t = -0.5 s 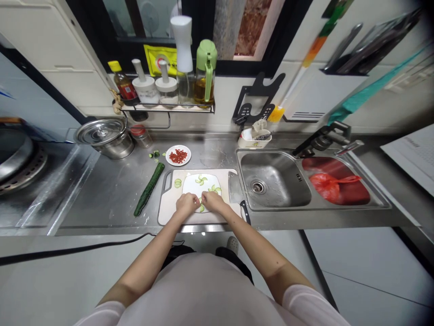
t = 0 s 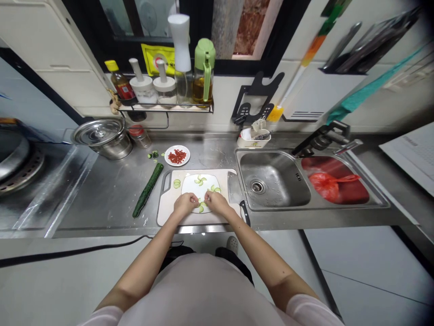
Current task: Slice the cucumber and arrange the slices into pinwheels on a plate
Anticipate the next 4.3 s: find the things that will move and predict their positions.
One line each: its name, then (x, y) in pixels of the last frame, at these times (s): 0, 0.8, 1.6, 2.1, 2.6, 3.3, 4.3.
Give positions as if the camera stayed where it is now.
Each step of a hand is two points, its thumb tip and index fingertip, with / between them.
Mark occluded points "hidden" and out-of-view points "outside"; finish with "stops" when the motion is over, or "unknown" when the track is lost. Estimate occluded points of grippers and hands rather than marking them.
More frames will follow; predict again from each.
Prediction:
thin pale green cucumber slice: hidden hidden hidden hidden hidden (178, 182) (193, 183)
left hand: (197, 204)/(197, 203) (197, 204)/(197, 203) (197, 203)/(197, 203) (187, 195)/(187, 194) (172, 188)/(170, 186) (176, 184)/(175, 182) (193, 181)/(190, 176)
right hand: (207, 200)/(206, 200) (204, 202)/(205, 202) (207, 204)/(210, 204) (217, 196)/(218, 200) (229, 197)/(230, 201) (225, 198)/(226, 202) (196, 179)/(196, 182)

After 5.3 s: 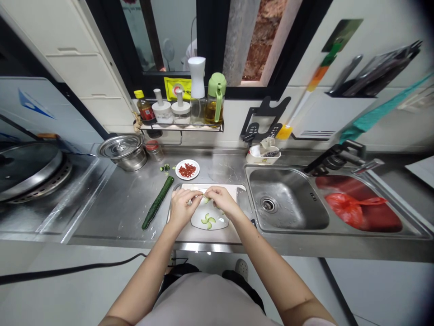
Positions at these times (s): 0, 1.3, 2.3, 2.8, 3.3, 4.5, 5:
thin pale green cucumber slice: (204, 199) (198, 209) stops
left hand: (202, 197)/(203, 196) (197, 203)/(196, 198) (195, 204)/(196, 201) (195, 204)/(195, 201) (195, 204)/(196, 201) (184, 196)/(180, 193) (186, 197)/(183, 193)
right hand: (206, 193)/(206, 197) (201, 206)/(199, 209) (200, 209)/(198, 207) (199, 209)/(198, 207) (200, 209)/(198, 207) (229, 202)/(227, 201) (227, 207)/(226, 206)

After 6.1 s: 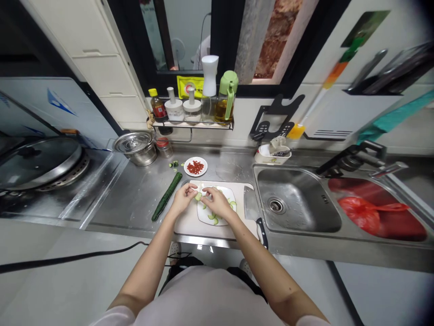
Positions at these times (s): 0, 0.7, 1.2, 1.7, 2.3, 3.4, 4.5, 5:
thin pale green cucumber slice: (198, 197) (189, 189) (192, 190) (201, 193) (205, 195) (204, 196) (203, 200) (203, 200)
left hand: (197, 191)/(197, 188) (189, 190)/(186, 187) (191, 191)/(190, 187) (199, 192)/(199, 190) (202, 193)/(202, 191) (203, 193)/(200, 188) (200, 202)/(200, 201) (199, 201)/(199, 201)
right hand: (202, 197)/(202, 192) (193, 200)/(195, 198) (197, 189)/(195, 188) (204, 191)/(202, 193) (204, 190)/(203, 192) (204, 191)/(209, 195) (206, 199)/(207, 200) (206, 198)/(207, 199)

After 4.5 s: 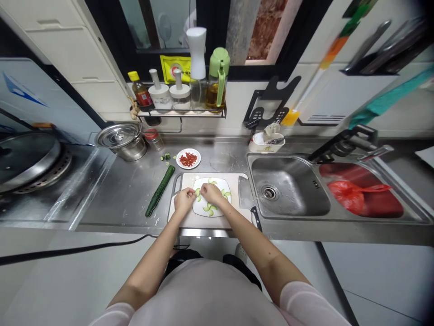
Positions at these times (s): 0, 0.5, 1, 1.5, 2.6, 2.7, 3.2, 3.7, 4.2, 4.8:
left hand: (195, 194)/(194, 193) (194, 194)/(194, 193) (196, 194)/(195, 195) (196, 194)/(195, 195) (196, 194)/(195, 195) (197, 194)/(196, 195) (186, 190)/(186, 189) (192, 191)/(191, 189) (193, 200)/(192, 195) (189, 200)/(189, 196)
right hand: (201, 191)/(201, 192) (201, 190)/(201, 191) (201, 191)/(201, 192) (201, 191)/(202, 192) (206, 194)/(208, 195) (206, 195)/(207, 195) (233, 184)/(233, 187) (228, 188)/(229, 190) (208, 159)/(207, 159) (195, 155)/(192, 156)

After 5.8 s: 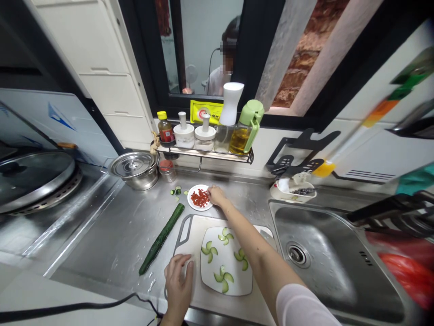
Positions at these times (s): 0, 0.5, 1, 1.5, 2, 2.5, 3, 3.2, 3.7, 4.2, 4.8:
small red chili piece: (208, 192) (208, 195) (214, 214) (225, 223) (225, 230) (224, 235) stops
left hand: (190, 263)/(190, 257) (193, 256)/(193, 249) (212, 217)/(213, 216) (219, 224)/(220, 225) (221, 230)/(221, 231) (219, 235)/(218, 232) (222, 237)/(220, 235) (222, 237)/(221, 237) (222, 236)/(221, 236) (223, 235)/(221, 235) (215, 237)/(213, 233)
right hand: (210, 195)/(208, 195) (210, 193)/(208, 195) (217, 214)/(218, 216) (230, 222)/(228, 223) (228, 231)/(226, 231) (228, 235)/(227, 237) (227, 236)/(226, 239) (227, 236)/(226, 239) (227, 236)/(226, 237) (228, 235)/(227, 237) (239, 231)/(236, 232)

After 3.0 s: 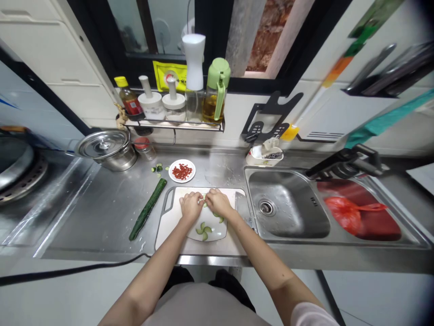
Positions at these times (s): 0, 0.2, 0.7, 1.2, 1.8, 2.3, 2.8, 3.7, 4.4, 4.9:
left hand: (203, 200)/(202, 199) (203, 201)/(202, 200) (203, 199)/(202, 200) (203, 199)/(202, 199) (195, 200)/(194, 198) (192, 210)/(192, 207) (182, 211)/(182, 209) (180, 212)/(180, 209) (180, 213)/(180, 212) (176, 213)/(176, 212)
right hand: (207, 198)/(207, 201) (207, 198)/(207, 201) (207, 199)/(207, 200) (208, 198)/(208, 200) (216, 193)/(214, 194) (203, 177)/(200, 175) (189, 174)/(188, 174) (188, 167)/(188, 169) (192, 169)/(191, 171) (193, 170)/(192, 170)

